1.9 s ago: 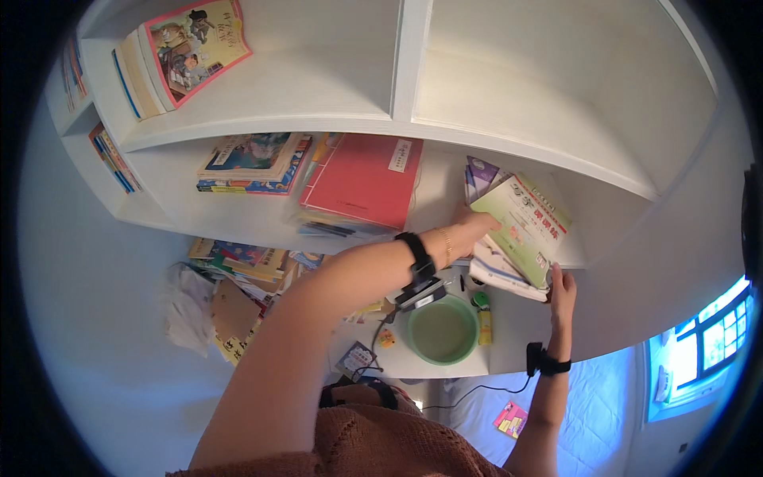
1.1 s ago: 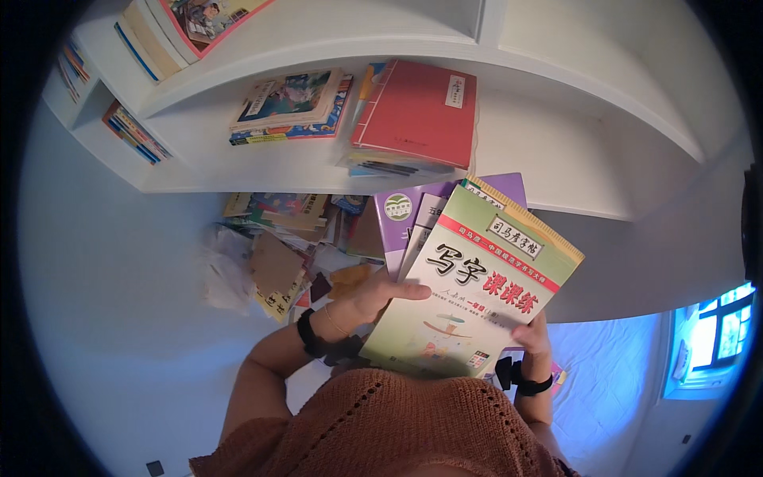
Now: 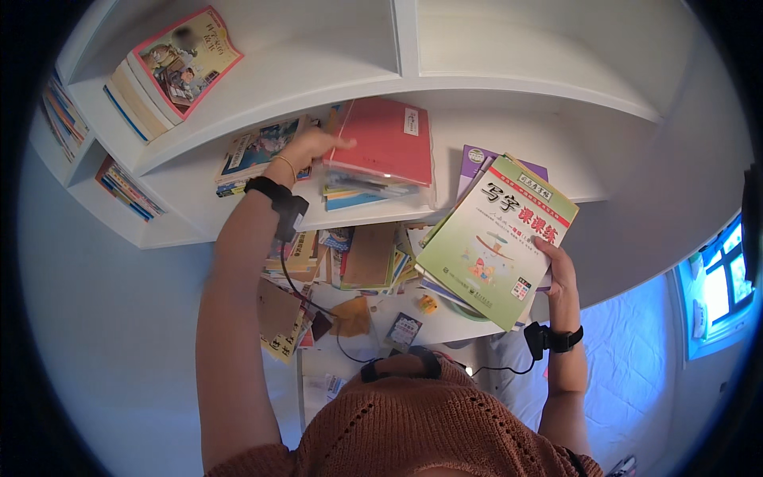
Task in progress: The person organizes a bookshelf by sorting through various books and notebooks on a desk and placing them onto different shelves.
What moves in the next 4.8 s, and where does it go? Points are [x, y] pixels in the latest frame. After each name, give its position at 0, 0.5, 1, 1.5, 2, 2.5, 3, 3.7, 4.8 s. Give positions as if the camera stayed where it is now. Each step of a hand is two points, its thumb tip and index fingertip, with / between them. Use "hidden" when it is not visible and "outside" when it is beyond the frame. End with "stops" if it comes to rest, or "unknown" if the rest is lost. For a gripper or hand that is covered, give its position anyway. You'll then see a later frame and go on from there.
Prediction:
stack of workbooks with green and purple covers: [498, 242] [472, 267] [462, 264] [436, 216] [411, 232] [449, 236] [472, 219] [545, 220] [557, 184]
red copybook set in plastic wrap: [381, 143] [511, 191] [514, 215] [492, 258] [471, 287] [459, 310] [458, 296] [541, 168] [553, 138]
teal, orange and blue workbook: hidden [363, 136] [363, 136] [363, 136] [363, 136] [363, 136] [363, 136] [363, 136] [361, 188]
left hand: [358, 145]/[341, 150] [464, 172]/[467, 176] [482, 205]/[463, 210] [450, 260]/[440, 243] [433, 321]/[414, 271] [408, 345]/[409, 315] [421, 328]/[423, 306] [534, 158]/[536, 165] [317, 144]/[327, 157]
right hand: [536, 241]/[529, 229] [556, 231]/[539, 222] [556, 229]/[544, 220] [531, 282]/[522, 256] [493, 332]/[498, 306] [481, 368]/[503, 321] [487, 332]/[516, 288] [585, 218]/[561, 208] [487, 226]/[465, 225]

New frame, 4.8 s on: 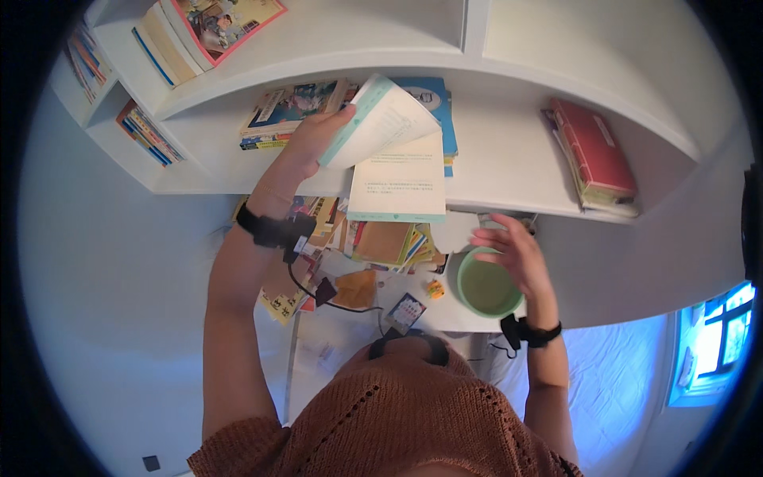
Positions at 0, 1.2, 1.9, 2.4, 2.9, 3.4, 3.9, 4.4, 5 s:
teal, orange and blue workbook: [393, 161] [374, 291] [474, 367] [497, 306] [476, 268] [437, 279] [433, 280] [429, 281] [424, 283]
blue arithmetic workbook with balloon cartoon: [429, 105] [429, 105] [429, 105] [400, 142] [392, 159] [394, 154] [393, 159] [401, 137] [395, 147]
left hand: [354, 108]/[363, 123] [391, 306]/[382, 309] [411, 199]/[406, 161] [376, 195]/[377, 171] [358, 188]/[364, 185] [334, 103]/[345, 108] [358, 164]/[366, 148] [369, 156]/[368, 157] [348, 111]/[356, 119]
right hand: [516, 225]/[493, 219] [450, 290]/[411, 288] [491, 373]/[487, 369] [501, 359]/[504, 331] [492, 301]/[497, 278] [461, 302]/[462, 284] [455, 302]/[456, 280] [450, 304]/[451, 281] [446, 307]/[447, 284]

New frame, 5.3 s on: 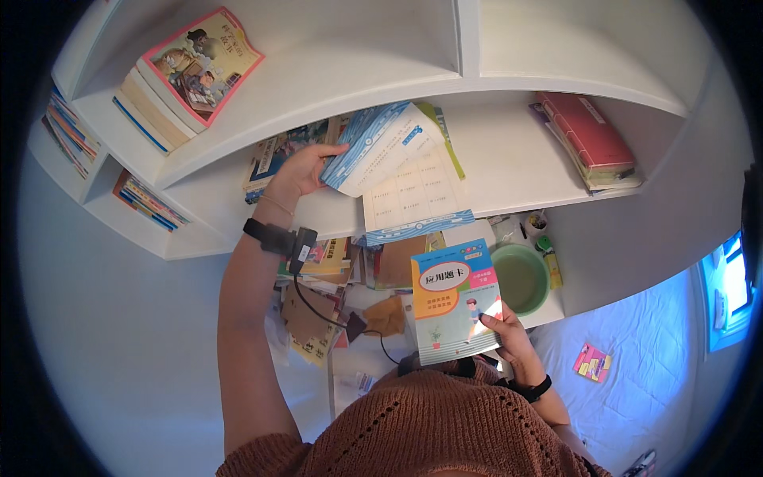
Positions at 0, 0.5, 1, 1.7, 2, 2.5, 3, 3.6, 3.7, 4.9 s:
blue arithmetic workbook with balloon cartoon: [405, 176] [404, 176] [405, 176] [402, 172] [404, 176] [404, 175] [412, 176] [488, 295] [486, 295] [478, 307]
green arithmetic workbook with oval title: [440, 129] [440, 129] [440, 129] [440, 129] [440, 129] [440, 129] [440, 129] [440, 129] [440, 129] [419, 204]
left hand: [345, 145]/[356, 153] [341, 138]/[351, 145] [348, 143]/[358, 143] [343, 142]/[353, 148] [339, 135]/[347, 140] [340, 141]/[347, 148] [398, 235]/[411, 202] [451, 344]/[470, 306] [443, 249]/[437, 200] [387, 189]/[389, 194]
right hand: [482, 319]/[478, 296] [480, 318]/[476, 296] [477, 320]/[473, 296] [480, 326]/[476, 302] [482, 326]/[477, 302] [478, 325]/[475, 300] [485, 320]/[480, 294] [512, 311]/[500, 297] [509, 316]/[504, 297] [501, 322]/[495, 302]

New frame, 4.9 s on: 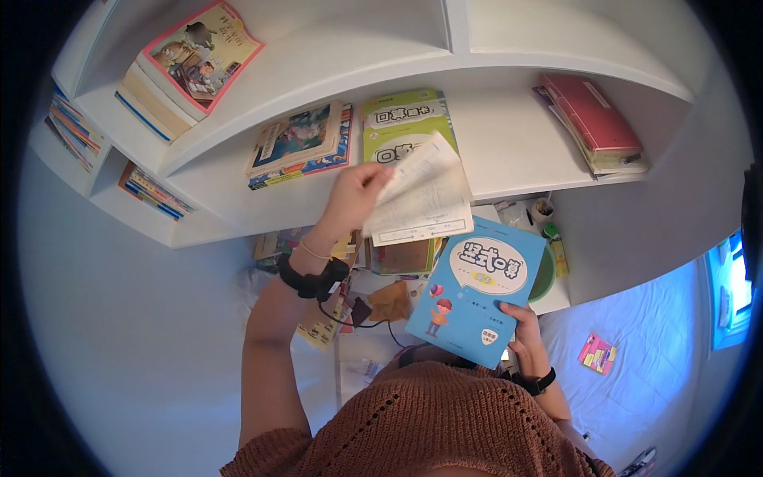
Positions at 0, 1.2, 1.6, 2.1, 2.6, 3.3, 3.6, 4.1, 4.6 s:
blue arithmetic workbook with balloon cartoon: [478, 291] [477, 292] [476, 293] [474, 295] [474, 296] [473, 298] [472, 296] [471, 288] [470, 327]
green arithmetic workbook with oval title: [416, 185] [410, 163] [399, 168] [398, 172] [399, 168] [400, 172] [399, 172] [413, 185] [459, 234]
left hand: [384, 171]/[387, 176] [384, 145]/[390, 158] [342, 124]/[362, 133] [337, 114]/[358, 124] [337, 112]/[358, 121] [348, 118]/[364, 125] [347, 117]/[363, 124] [426, 224]/[424, 184] [437, 300]/[455, 271]
right hand: [501, 307]/[496, 286] [499, 310]/[496, 287] [499, 310]/[496, 287] [498, 311]/[494, 288] [497, 312]/[494, 290] [497, 313]/[494, 290] [496, 310]/[491, 289] [494, 294]/[486, 278] [501, 286]/[486, 280]

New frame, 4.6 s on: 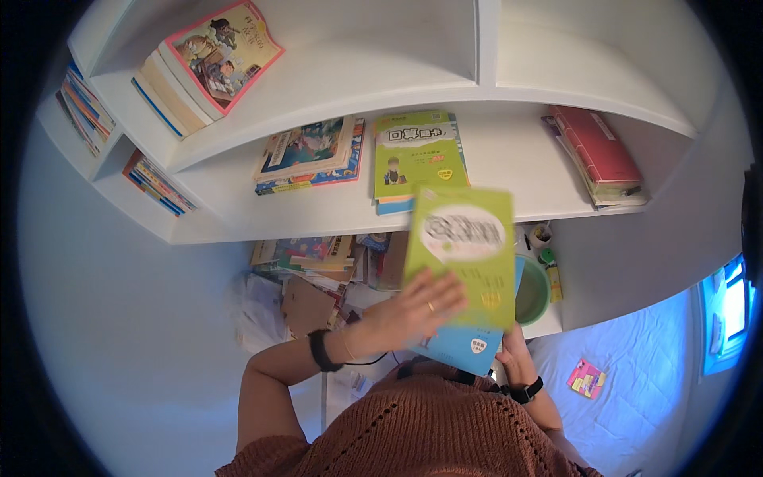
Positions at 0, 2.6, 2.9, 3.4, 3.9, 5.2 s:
blue arithmetic workbook with balloon cartoon: [465, 346] [509, 292] [547, 276] [462, 355] [456, 364] [472, 375]
green arithmetic workbook with oval title: [461, 256] [452, 316] [478, 291] [493, 283] [485, 292] [512, 329]
green arithmetic workbook with grey title band: [417, 153] [417, 153] [417, 153] [399, 169] [397, 182] [418, 200]
left hand: [437, 318]/[456, 292] [432, 279]/[439, 276] [448, 261]/[448, 252] [406, 216]/[395, 200] [333, 162]/[348, 162] [376, 247]/[396, 213]
right hand: [497, 308]/[483, 301] [551, 340]/[534, 336] [492, 327]/[492, 304] [514, 308]/[512, 288] [506, 315]/[505, 296] [522, 338]/[550, 307]

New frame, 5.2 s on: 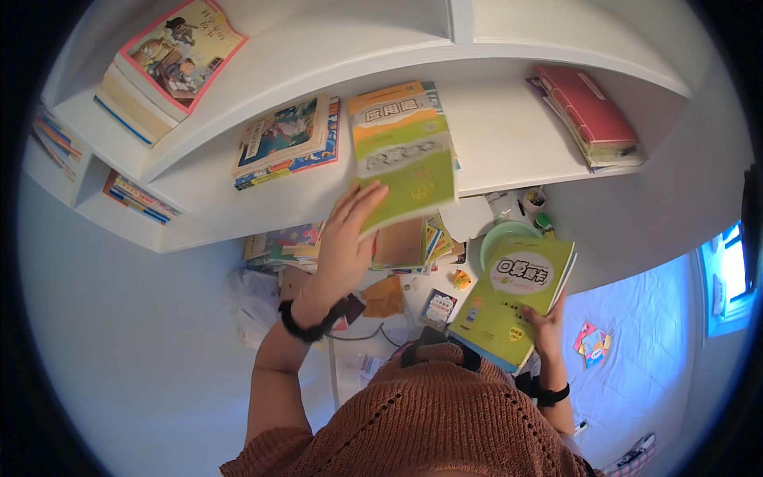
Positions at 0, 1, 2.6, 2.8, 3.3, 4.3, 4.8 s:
blue arithmetic workbook with balloon cartoon: [479, 352] [477, 372] [472, 370] [469, 371] [473, 379] [460, 392] [471, 379]
green arithmetic workbook with oval title: [515, 301] [510, 366] [501, 337] [499, 337] [501, 343] [483, 375] [505, 368]
green arithmetic workbook with grey title band: [405, 175] [517, 312] [591, 383] stops
orange workbook: [393, 111] [393, 111] [393, 180] [388, 176] [396, 170] [581, 371] [644, 357]
left hand: [366, 230]/[383, 192] [518, 318]/[520, 313] [337, 160]/[356, 169] [323, 142]/[342, 145] [357, 94]/[368, 113] [599, 366]/[589, 356] [605, 383]/[631, 358]
right hand: [526, 309]/[552, 275] [521, 374]/[520, 367] [522, 344]/[522, 328] [520, 346]/[524, 329] [521, 353]/[524, 334] [511, 381]/[509, 372] [516, 381]/[514, 373]

